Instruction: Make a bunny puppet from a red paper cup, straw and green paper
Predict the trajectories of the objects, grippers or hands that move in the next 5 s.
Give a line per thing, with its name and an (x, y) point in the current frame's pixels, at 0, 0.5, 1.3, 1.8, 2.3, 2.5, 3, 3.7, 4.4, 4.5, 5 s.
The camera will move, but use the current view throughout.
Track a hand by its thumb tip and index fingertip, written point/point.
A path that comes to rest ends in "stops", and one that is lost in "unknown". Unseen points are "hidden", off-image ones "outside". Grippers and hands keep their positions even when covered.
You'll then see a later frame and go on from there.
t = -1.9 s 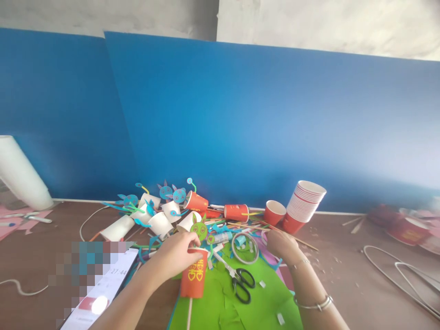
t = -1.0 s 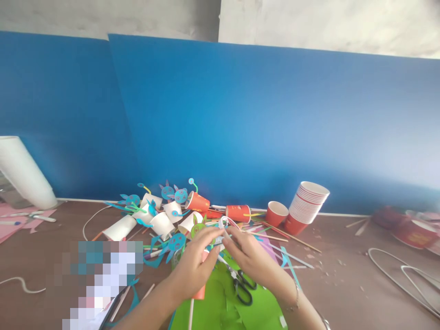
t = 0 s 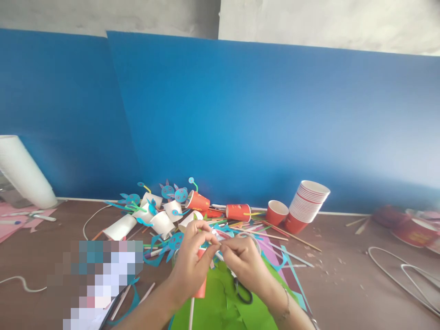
small white piece of tape: (219, 238) (198, 216) (199, 217) (206, 225) (212, 233) (215, 236) (218, 237) (218, 238) hidden hidden hidden
left hand: (216, 243)/(218, 248) (196, 218)/(197, 221) (212, 232)/(204, 222) (219, 240)/(208, 225) (218, 242)/(217, 240) (219, 239)/(215, 231) (218, 243)/(218, 237) (223, 245)/(220, 251) (218, 238)/(214, 245) (217, 238)/(214, 244) (213, 245)/(214, 251)
right hand: (223, 247)/(233, 266) (258, 237)/(254, 242) (229, 253)/(226, 261) (221, 240)/(219, 248) (221, 239)/(222, 248) (225, 235)/(225, 244) (221, 241)/(220, 250) (221, 236)/(226, 248) (224, 234)/(222, 238) (223, 237)/(219, 240) (223, 240)/(218, 247)

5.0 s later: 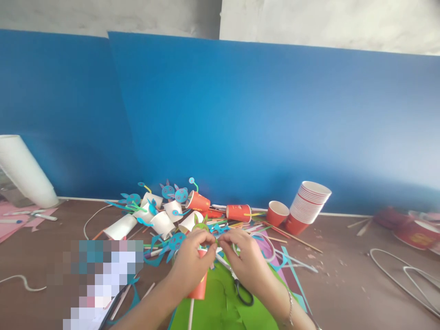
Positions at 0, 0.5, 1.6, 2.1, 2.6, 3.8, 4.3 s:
red paper cup bunny puppet: (198, 282) (198, 282) (198, 282) (198, 282) (193, 284) (202, 293) (200, 290)
small green paper paw: (217, 241) (217, 239) (206, 221) hidden hidden (210, 239) (204, 237)
left hand: (213, 245)/(214, 251) (215, 243)/(215, 250) (209, 234)/(209, 241) (185, 228)/(183, 239) (195, 248)/(178, 268) (214, 244)/(206, 258) (206, 237)/(201, 252)
right hand: (223, 241)/(218, 248) (229, 236)/(226, 242) (233, 240)/(223, 238) (223, 238)/(221, 241) (209, 255)/(204, 257) (214, 243)/(213, 245) (231, 230)/(232, 220)

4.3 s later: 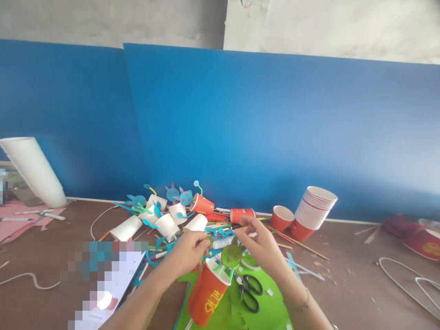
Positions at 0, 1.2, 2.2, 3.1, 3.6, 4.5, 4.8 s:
red paper cup bunny puppet: (208, 292) (218, 247) (217, 246) (217, 247) (222, 251) (226, 267) (222, 277)
small green paper paw: (210, 240) (211, 208) (206, 208) (202, 209) (209, 211) (217, 225) (212, 219)
left hand: (212, 240)/(206, 255) (226, 243)/(218, 224) (227, 244)/(216, 226) (226, 244)/(214, 224) (230, 249)/(218, 226) (215, 229)/(224, 234) (215, 240)/(209, 255)
right hand: (237, 233)/(237, 224) (238, 225)/(240, 233) (241, 223)/(242, 228) (238, 223)/(233, 223) (239, 222)/(243, 236) (240, 225)/(240, 231) (233, 236)/(234, 242)

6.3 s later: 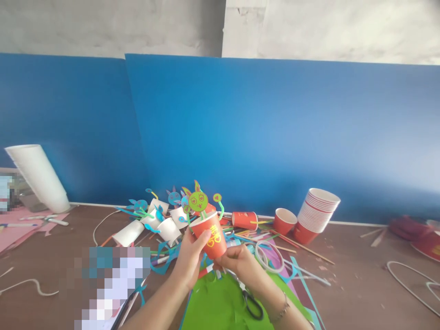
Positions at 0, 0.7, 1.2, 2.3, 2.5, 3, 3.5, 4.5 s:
red paper cup bunny puppet: (209, 236) (210, 234) (213, 235) (224, 247) stops
small green paper paw: (185, 201) (195, 200) (194, 202) (210, 206) (206, 205) (213, 206) (211, 205) (210, 204)
left hand: (211, 228)/(207, 217) (220, 239)/(214, 225) (224, 244)/(218, 229) (231, 255)/(226, 241) (232, 255)/(223, 235) (237, 261)/(226, 234) (234, 257)/(223, 234) (232, 256)/(221, 234)
right hand: (213, 257)/(213, 270) (213, 262)/(214, 277) (213, 260)/(214, 272) (249, 230)/(249, 231) (249, 228)/(248, 230) (252, 228)/(251, 232) (253, 226)/(250, 229) (255, 225)/(251, 231)

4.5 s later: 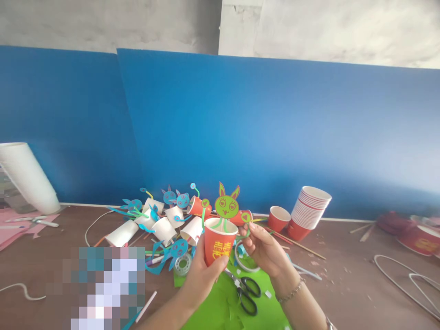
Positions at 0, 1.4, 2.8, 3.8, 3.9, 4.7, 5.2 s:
red paper cup bunny puppet: (219, 244) (220, 259) (220, 252) (203, 238) (203, 237) (214, 254) (215, 254)
small green paper paw: (205, 203) hidden (207, 213) (181, 207) (180, 206) (200, 212) (200, 213)
left hand: (227, 254)/(216, 233) (206, 225)/(214, 230) (224, 254)/(220, 228) (207, 232)/(207, 220) (206, 232)/(206, 217) (218, 250)/(219, 227) (217, 251)/(216, 225)
right hand: (249, 223)/(246, 229) (225, 253)/(221, 221) (241, 226)/(241, 216) (206, 271)/(207, 287) (210, 270)/(211, 280) (237, 228)/(237, 231) (240, 222)/(232, 227)

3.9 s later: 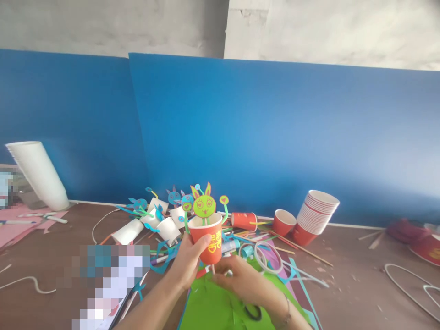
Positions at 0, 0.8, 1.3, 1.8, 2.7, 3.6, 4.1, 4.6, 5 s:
red paper cup bunny puppet: (208, 238) (219, 256) (220, 255) (219, 251) (223, 253) (221, 253) (218, 253) (208, 241) (208, 240)
small green paper paw: (186, 206) (205, 213) (205, 214) (202, 212) hidden (209, 219) (206, 218) (189, 211) (182, 211)
left hand: (212, 233)/(212, 219) (223, 251)/(224, 229) (223, 252)/(221, 227) (223, 249)/(217, 221) unknown
right hand: (214, 272)/(216, 281) (243, 231)/(242, 233) (246, 224)/(238, 230) (244, 227)/(236, 231) (224, 258)/(223, 236) (237, 231)/(235, 231) (234, 234)/(231, 231) (217, 276)/(223, 285) (212, 272)/(209, 286)

